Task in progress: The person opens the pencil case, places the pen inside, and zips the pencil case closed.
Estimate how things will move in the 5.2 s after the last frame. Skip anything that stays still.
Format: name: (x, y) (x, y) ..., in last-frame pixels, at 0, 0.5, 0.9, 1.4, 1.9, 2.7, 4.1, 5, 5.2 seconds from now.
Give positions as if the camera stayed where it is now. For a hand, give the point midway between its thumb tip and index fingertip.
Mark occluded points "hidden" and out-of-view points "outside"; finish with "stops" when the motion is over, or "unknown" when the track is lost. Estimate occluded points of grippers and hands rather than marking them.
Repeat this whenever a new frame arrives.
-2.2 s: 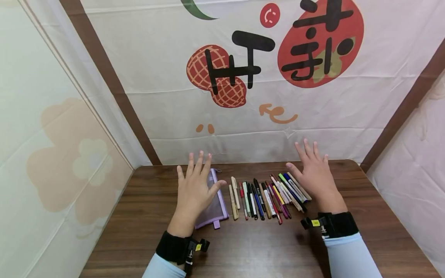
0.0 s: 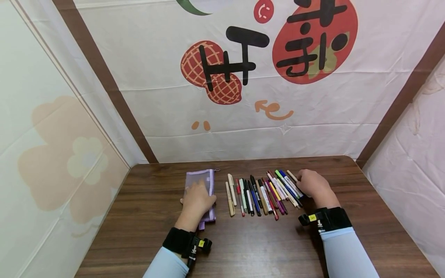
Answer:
purple mesh pencil case: (202, 195) (208, 195) (212, 191) (215, 189) (218, 190) stops
cream pen: (296, 181) (297, 180) (298, 174) (282, 163) (258, 162) (233, 178) (216, 193) stops
left hand: (198, 188) (193, 183) (192, 177) (197, 178) stops
right hand: (288, 182) (289, 184) (290, 177) (272, 163) (249, 161) (224, 175) (257, 166) (286, 176) (286, 179)

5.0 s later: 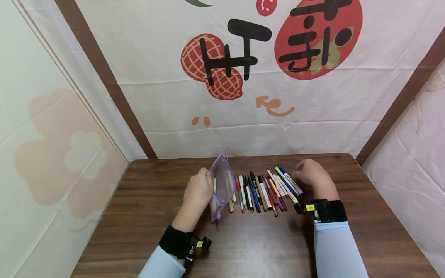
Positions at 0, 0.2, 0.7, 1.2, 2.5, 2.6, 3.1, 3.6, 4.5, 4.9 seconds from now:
white marker with blue cap: (291, 180) (291, 180) (291, 180) (292, 181) (292, 180) (292, 180) (291, 166) (279, 159) (261, 160) (243, 162)
right hand: (286, 173) (286, 176) (285, 179) (283, 181) (282, 180) (282, 180) (281, 166) (269, 159) (251, 159) (233, 161)

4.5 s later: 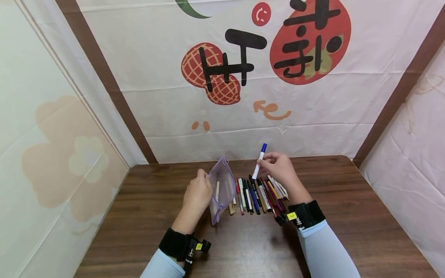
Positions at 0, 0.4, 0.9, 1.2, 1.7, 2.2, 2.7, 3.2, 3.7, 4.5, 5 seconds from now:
white marker with blue cap: (259, 161) (242, 164) (232, 170) (231, 175) (223, 186) (217, 194) (217, 194) (217, 193) (207, 193) stops
right hand: (249, 161) (232, 163) (222, 169) (222, 172) (215, 181) (235, 171) (257, 167) (270, 172) (272, 174) (273, 180) (274, 183)

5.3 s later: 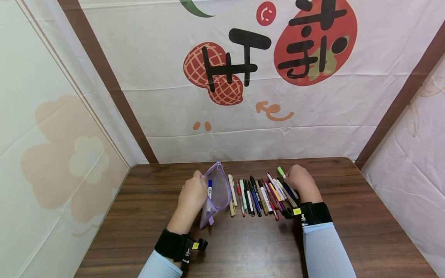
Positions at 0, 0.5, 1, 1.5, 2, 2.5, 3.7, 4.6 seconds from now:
white marker with green cap: (286, 181) (272, 170) (253, 168) (229, 175) (220, 185) (213, 195) stops
right hand: (278, 182) (263, 168) (244, 165) (221, 172) (211, 183) (215, 183) (262, 172) (276, 185)

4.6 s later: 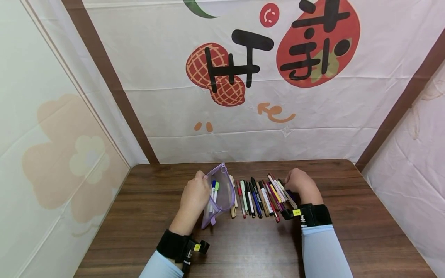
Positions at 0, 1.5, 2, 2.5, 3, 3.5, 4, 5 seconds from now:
blue pen with black cap: (289, 193) (288, 192) (289, 179) (280, 172) (259, 164) (233, 179) (224, 191) (218, 195)
right hand: (277, 187) (279, 189) (280, 180) (271, 166) (251, 160) (226, 173) (217, 184) (244, 175)

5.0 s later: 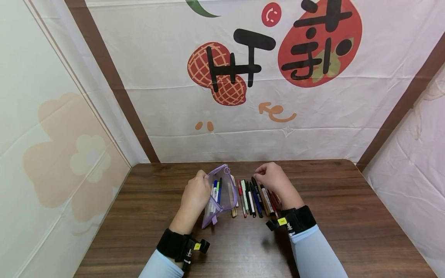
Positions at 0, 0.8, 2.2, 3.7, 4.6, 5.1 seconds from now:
cream pen: (288, 195) (288, 195) (289, 194) (288, 189) (267, 168) (237, 177)
right hand: (245, 175) (273, 181) (279, 185) (278, 187) (259, 163) (231, 171)

